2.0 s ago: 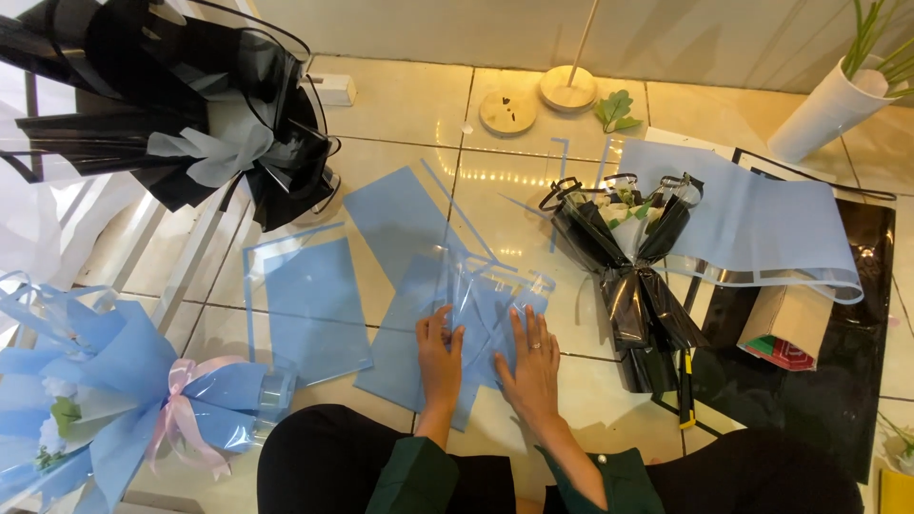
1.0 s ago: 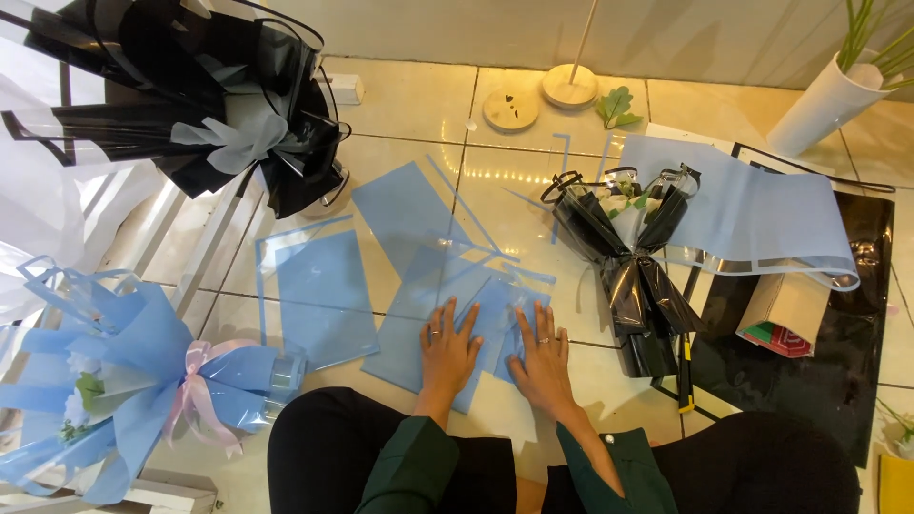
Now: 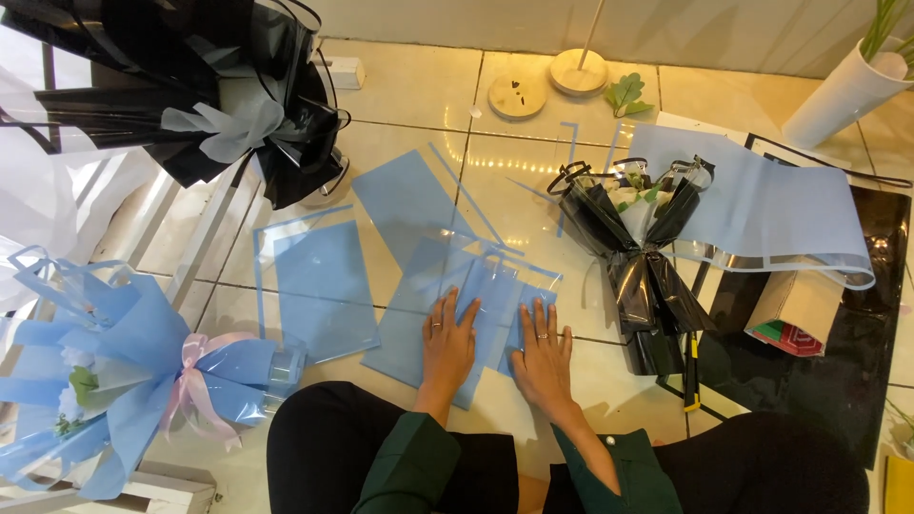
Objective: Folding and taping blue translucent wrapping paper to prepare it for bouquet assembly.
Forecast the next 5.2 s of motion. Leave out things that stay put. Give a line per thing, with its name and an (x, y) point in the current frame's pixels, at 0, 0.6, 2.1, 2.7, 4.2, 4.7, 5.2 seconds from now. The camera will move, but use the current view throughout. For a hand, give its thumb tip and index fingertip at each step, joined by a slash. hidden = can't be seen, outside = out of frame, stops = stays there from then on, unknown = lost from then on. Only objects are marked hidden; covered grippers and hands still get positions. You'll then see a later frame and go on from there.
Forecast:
yellow tape dispenser: (900, 487) (900, 487) (900, 487) (900, 487) outside (615, 339) (626, 291)
left hand: (469, 331)/(475, 303) (457, 329)/(471, 312) (503, 356)/(487, 311) (499, 353)/(485, 310) (497, 353)/(492, 314) stops
right hand: (520, 354)/(522, 310) (529, 355)/(533, 310) (519, 352)/(525, 308) (711, 337)/(702, 289) outside (631, 384)/(660, 372) (611, 329)/(656, 338)

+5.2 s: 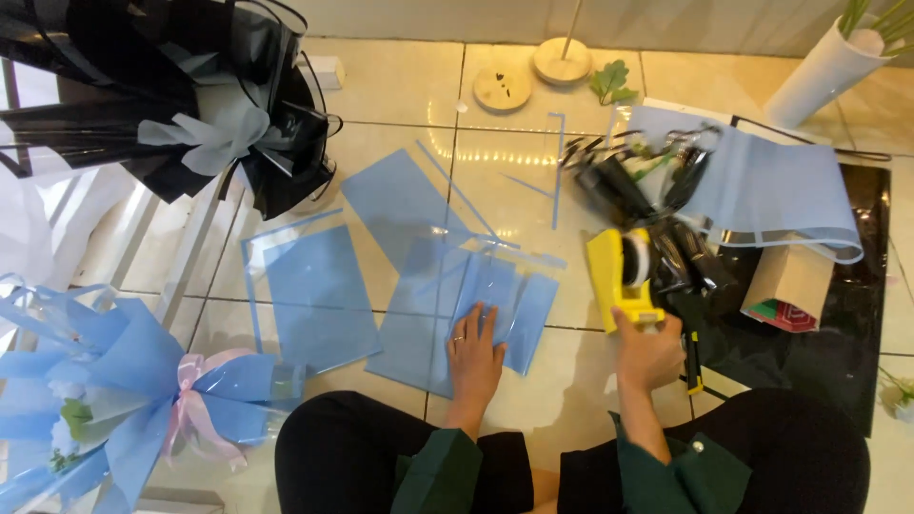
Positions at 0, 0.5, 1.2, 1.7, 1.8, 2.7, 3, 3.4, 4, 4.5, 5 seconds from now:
left hand: (502, 348)/(492, 313) (501, 349)/(492, 314) (500, 349)/(492, 314) (499, 349)/(491, 315) (499, 348)/(491, 314) (501, 352)/(484, 308) (505, 341)/(488, 309) (460, 327)/(439, 300) (499, 346)/(479, 321) (497, 353)/(471, 318) (485, 328)/(490, 300)
right hand: (612, 317)/(656, 323) (638, 294)/(644, 304) (644, 327)/(649, 333) (636, 332)/(641, 335) (628, 343)/(631, 345) (506, 345)/(504, 340) (539, 319)/(536, 311) (560, 309)/(564, 295) (523, 336)/(529, 316) (526, 336)/(529, 317) (520, 349)/(522, 324)

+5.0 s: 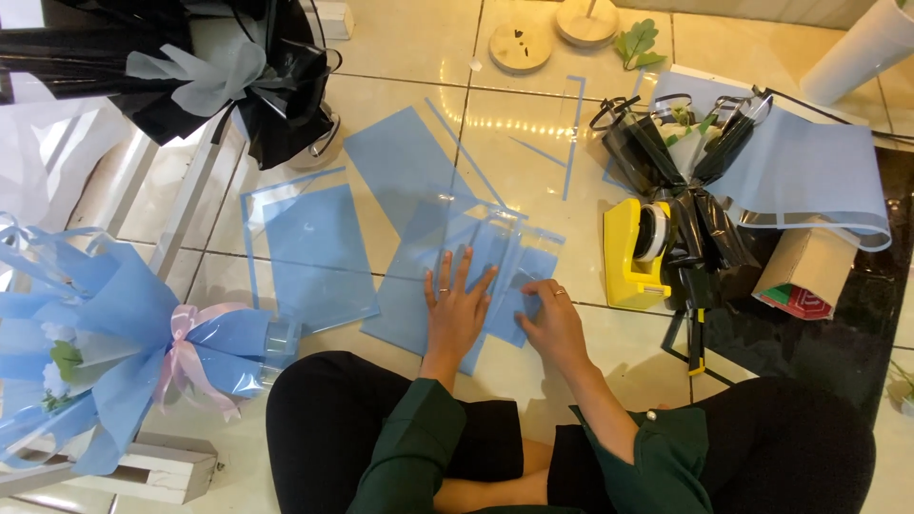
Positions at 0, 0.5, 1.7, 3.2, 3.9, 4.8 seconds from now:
left hand: (485, 297)/(493, 268) (459, 290)/(474, 269) (505, 316)/(490, 276) stops
right hand: (520, 320)/(524, 294) (521, 318)/(524, 292) (528, 317)/(537, 291) (510, 311)/(515, 312) (507, 311)/(514, 312) (497, 307)/(523, 306)

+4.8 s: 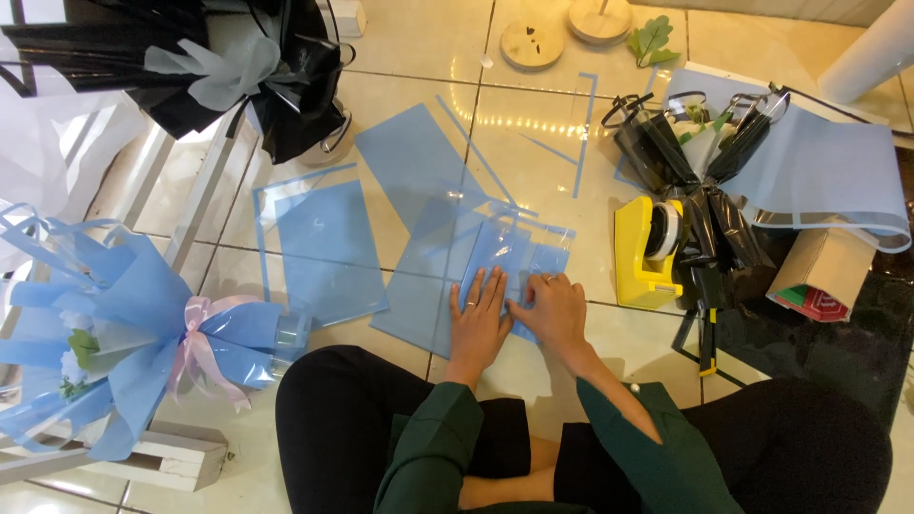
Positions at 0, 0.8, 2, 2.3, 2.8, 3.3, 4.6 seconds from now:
left hand: (510, 315)/(504, 276) (514, 314)/(503, 277) (514, 314)/(503, 276) (514, 317)/(494, 270) (514, 315)/(493, 267) (514, 314)/(500, 269) (490, 305)/(494, 280)
right hand: (506, 304)/(533, 304) (673, 265)/(678, 272) (534, 313)/(536, 307) (510, 302)/(514, 302) (514, 283)/(513, 282) (519, 299)/(523, 281) (508, 315)/(505, 294)

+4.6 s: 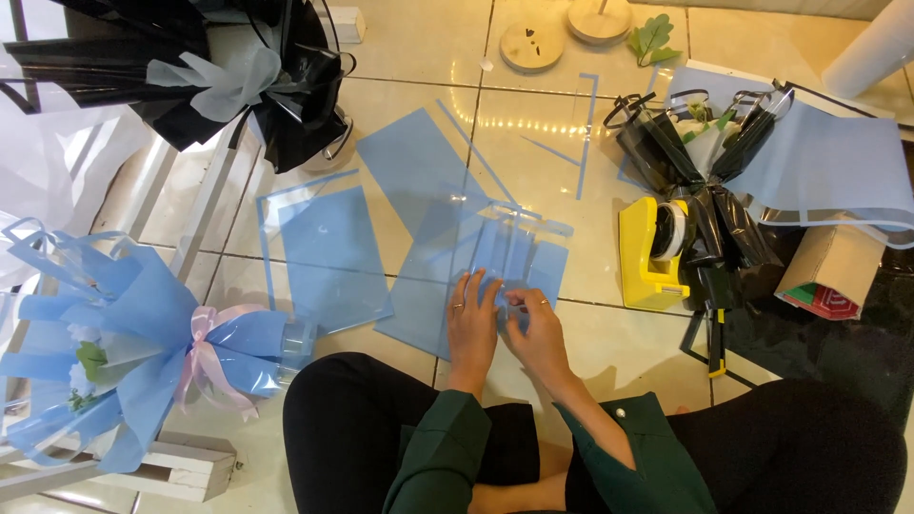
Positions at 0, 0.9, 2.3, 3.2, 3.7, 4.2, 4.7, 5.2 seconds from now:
left hand: (494, 308)/(498, 283) (492, 306)/(480, 271) (488, 309)/(502, 290) (489, 309)/(500, 297) (493, 315)/(501, 305) (499, 333)/(502, 305) (506, 330)/(493, 293) (507, 332)/(492, 290)
right hand: (512, 319)/(509, 297) (517, 298)/(540, 262) (513, 321)/(510, 273) (513, 323)/(500, 273) (514, 320)/(501, 272) (512, 319)/(504, 271) (522, 283)/(523, 278) (533, 282)/(532, 265)

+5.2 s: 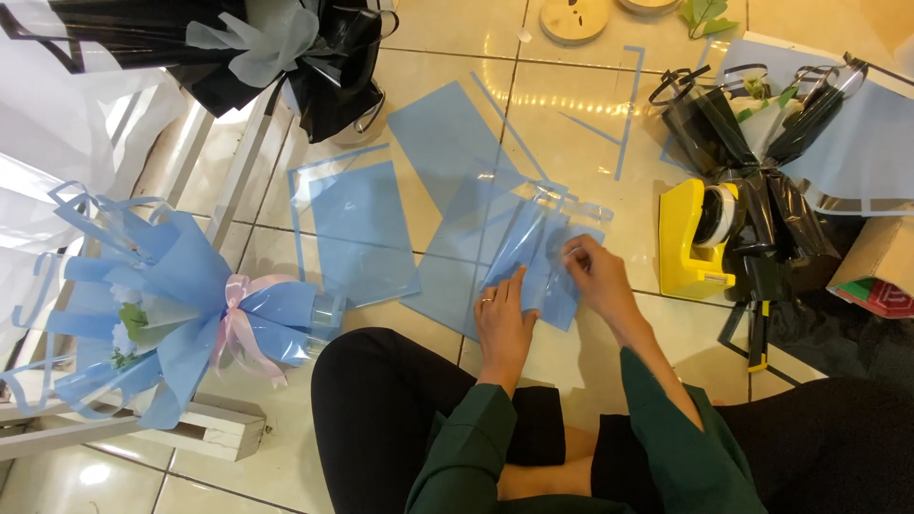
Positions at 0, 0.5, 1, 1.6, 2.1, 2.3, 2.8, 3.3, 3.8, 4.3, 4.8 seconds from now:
left hand: (534, 314)/(522, 271) (534, 313)/(520, 260) (536, 314)/(525, 283) (505, 309)/(525, 286) (519, 307)/(526, 286) (510, 306)/(525, 287) stops
right hand: (565, 264)/(564, 247) (567, 260)/(579, 238) (572, 264)/(580, 241) (571, 262)/(578, 239) (554, 284)/(551, 255) (552, 288)/(546, 255) (550, 287)/(546, 250) (543, 279)/(544, 238) (532, 276)/(534, 236) (533, 278)/(536, 243) (536, 279)/(545, 247)

